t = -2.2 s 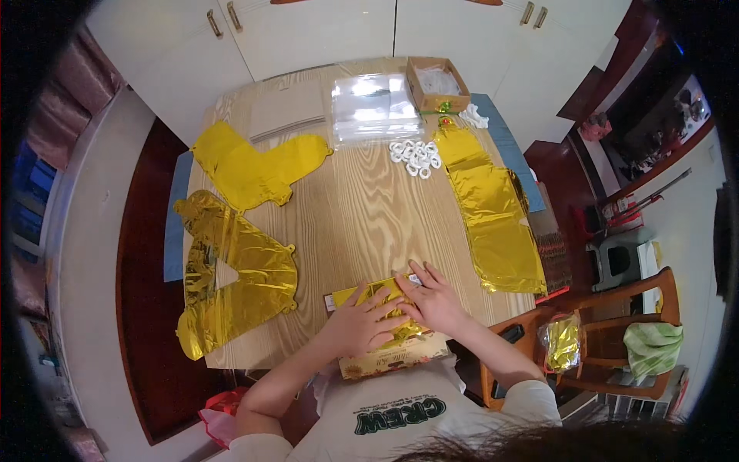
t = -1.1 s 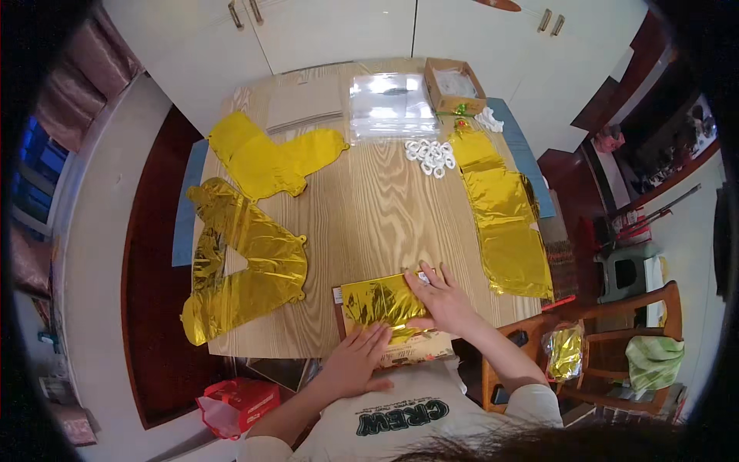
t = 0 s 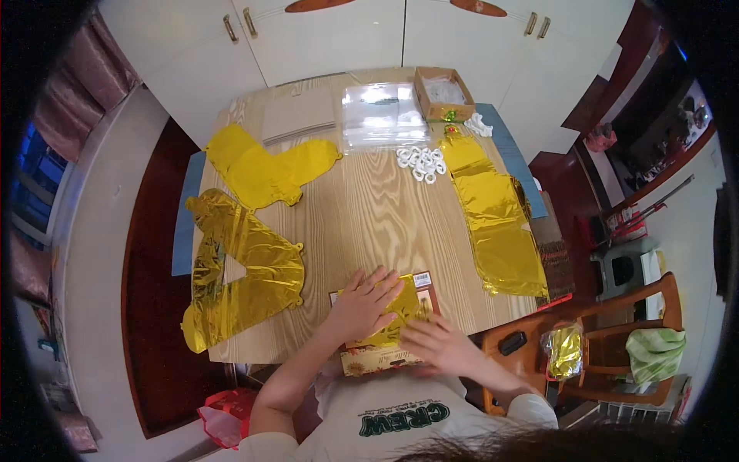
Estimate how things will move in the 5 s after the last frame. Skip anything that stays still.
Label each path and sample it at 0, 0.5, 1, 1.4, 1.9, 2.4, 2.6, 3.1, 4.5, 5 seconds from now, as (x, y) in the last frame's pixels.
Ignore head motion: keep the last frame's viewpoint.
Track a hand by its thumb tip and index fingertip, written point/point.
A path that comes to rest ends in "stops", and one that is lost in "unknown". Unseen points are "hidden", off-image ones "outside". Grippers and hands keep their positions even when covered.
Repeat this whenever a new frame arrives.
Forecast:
printed cardboard card with grey back: (389, 327) (406, 337) (519, 279) (469, 267) stops
left hand: (393, 317)/(399, 283) (395, 319)/(403, 285) (393, 317)/(401, 288) (399, 320)/(406, 291) (400, 320)/(398, 287) (398, 329)/(388, 297) (396, 330)/(389, 300) (380, 330)/(378, 314) (390, 328)/(369, 292) (407, 331)/(375, 294)
right hand: (418, 360)/(406, 340) (436, 375)/(427, 370) (558, 312)/(565, 301) (507, 278)/(508, 264) (399, 308)/(397, 274) (402, 314)/(405, 279) (400, 314)/(400, 282) (390, 319)/(384, 288) stops

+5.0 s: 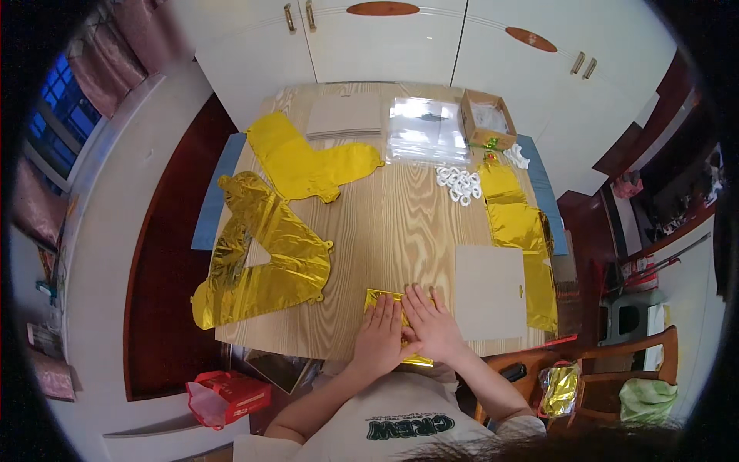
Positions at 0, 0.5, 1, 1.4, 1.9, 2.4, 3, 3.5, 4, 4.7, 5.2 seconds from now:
left hand: (418, 344)/(394, 303) (420, 344)/(393, 303) (420, 344)/(403, 303) (419, 344)/(407, 306) (419, 344)/(408, 306) (408, 339)/(405, 306) (412, 326)/(399, 292) (387, 336)/(365, 296) (395, 369)/(384, 332) (377, 362)/(382, 346) (367, 338)/(373, 325)
right hand: (404, 329)/(406, 297) (452, 309)/(441, 294) (448, 312)/(443, 306) (448, 310)/(443, 304) (432, 320)/(431, 296) (407, 338)/(415, 303) (409, 332)/(414, 302) (406, 337)/(423, 298) unknown

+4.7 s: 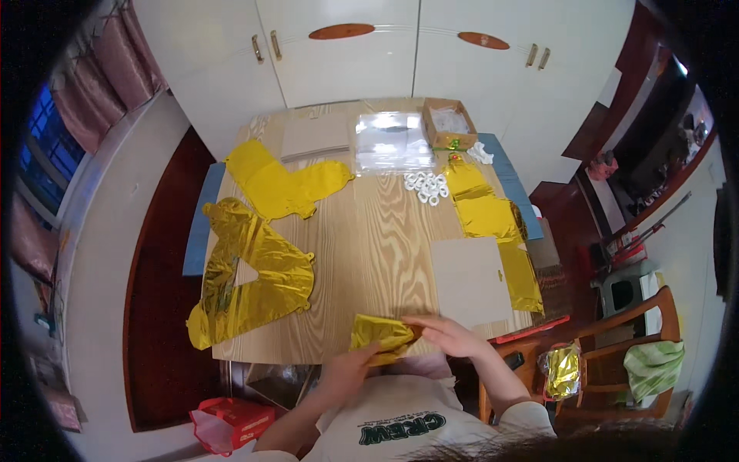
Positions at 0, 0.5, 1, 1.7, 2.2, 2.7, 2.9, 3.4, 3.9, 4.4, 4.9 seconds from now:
folded gold foil balloon: (383, 338) (373, 332) (369, 317) (361, 309) (339, 304) (392, 318) (400, 309) stops
printed cardboard card with grey back: (471, 282) (471, 282) (471, 282) (471, 282) (442, 308) (412, 308) stops
left hand: (368, 362)/(371, 347) (355, 339)/(360, 327) (352, 324)/(355, 309) (348, 322)/(347, 303) (327, 317)/(327, 299) (382, 320)/(388, 310) (390, 310)/(396, 301) (366, 310)/(358, 290) (397, 340)/(385, 284) (390, 346)/(379, 284) (396, 335)/(386, 276)
right hand: (417, 340)/(404, 317) (397, 307)/(407, 318) (400, 315)/(391, 307) (403, 309)/(396, 288) (422, 372)/(426, 327) (431, 317)/(428, 301) (426, 300)/(420, 276) (415, 312)/(411, 279) (418, 332)/(413, 278) (425, 339)/(413, 279) (423, 337)/(412, 277)

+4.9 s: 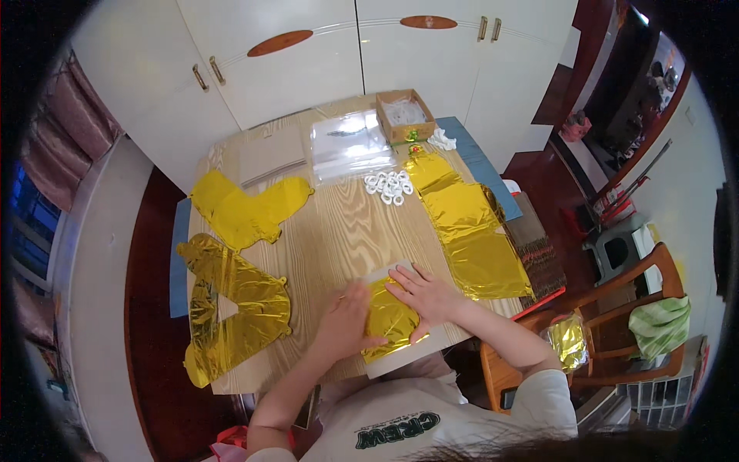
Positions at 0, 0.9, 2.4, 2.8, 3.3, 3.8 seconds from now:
left hand: (384, 344)/(363, 287) (396, 339)/(395, 292) (396, 338)/(395, 293) unknown
right hand: (412, 342)/(390, 283) (422, 365)/(418, 345) (423, 363)/(418, 344) (420, 362)/(416, 342) (411, 365)/(416, 343) (413, 366)/(417, 345)

